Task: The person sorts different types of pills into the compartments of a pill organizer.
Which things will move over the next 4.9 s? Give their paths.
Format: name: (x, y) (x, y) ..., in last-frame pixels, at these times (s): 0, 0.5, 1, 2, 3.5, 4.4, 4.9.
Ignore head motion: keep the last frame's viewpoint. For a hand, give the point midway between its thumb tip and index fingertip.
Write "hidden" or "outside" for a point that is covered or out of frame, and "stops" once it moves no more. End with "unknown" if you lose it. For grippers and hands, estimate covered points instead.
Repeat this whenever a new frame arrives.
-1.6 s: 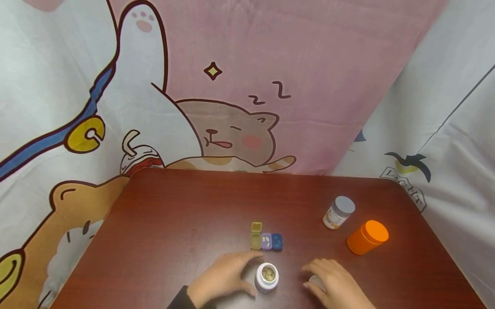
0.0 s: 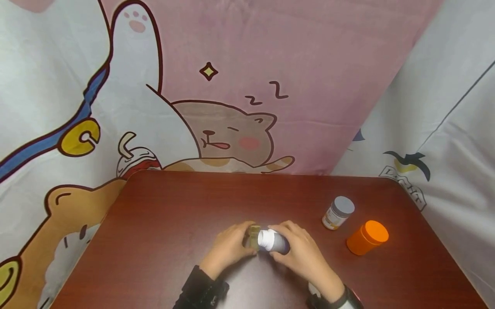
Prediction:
small white pill bottle with dark label: (274, 242) (270, 237) (269, 240) (267, 240) (264, 240) (271, 238) (274, 257)
right hand: (270, 245) (269, 241) (267, 242) (267, 242) (266, 240) (272, 240) (272, 262)

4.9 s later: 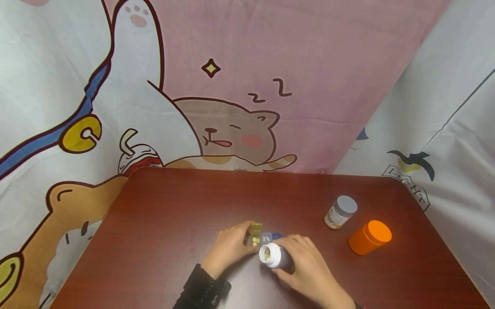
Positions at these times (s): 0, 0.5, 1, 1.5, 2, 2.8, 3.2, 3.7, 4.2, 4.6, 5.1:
small white pill bottle with dark label: (276, 257) (267, 276) stops
white bottle cap: hidden (325, 282) (325, 282) (325, 282) (324, 282) (322, 281) (321, 274) (303, 261) (282, 261) (269, 273) (269, 274)
left hand: (256, 240) (256, 240) (256, 241) (248, 239) (238, 256) (269, 283) stops
right hand: (273, 262) (266, 281) (265, 282) (265, 280) (299, 280) (317, 287) (315, 278) (297, 266) (279, 267) (266, 281) (265, 277)

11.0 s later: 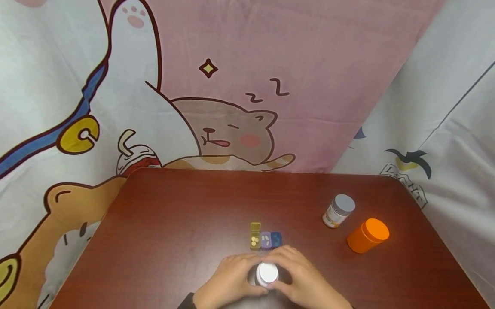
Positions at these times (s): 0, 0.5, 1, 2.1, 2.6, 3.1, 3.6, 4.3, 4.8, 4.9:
small white pill bottle with dark label: (266, 276) (266, 275) (266, 275) (265, 277) (265, 275) (268, 273) (297, 232) (301, 209) stops
white bottle cap: (268, 272) (268, 272) (268, 272) (268, 273) (267, 272) (270, 268) (301, 225) (305, 203) stops
left hand: (269, 281) (268, 282) (269, 282) (268, 280) (268, 282) (270, 277) (266, 270) (260, 268) (252, 263) (249, 259)
right hand: (261, 278) (263, 280) (262, 281) (264, 277) (263, 278) (265, 273) (299, 226) (304, 205) stops

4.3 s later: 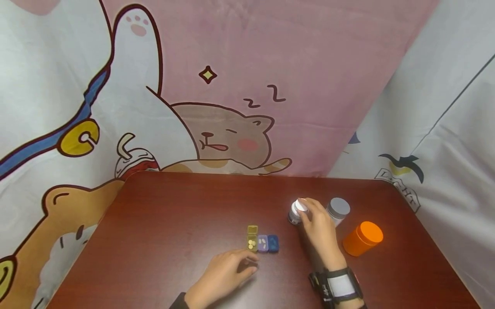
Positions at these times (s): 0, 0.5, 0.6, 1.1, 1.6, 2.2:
left hand: (257, 270) (249, 265) (246, 261) (238, 251) (239, 248) (250, 247)
right hand: (300, 208) (303, 207) (302, 206) (263, 226) (253, 245) (254, 259)

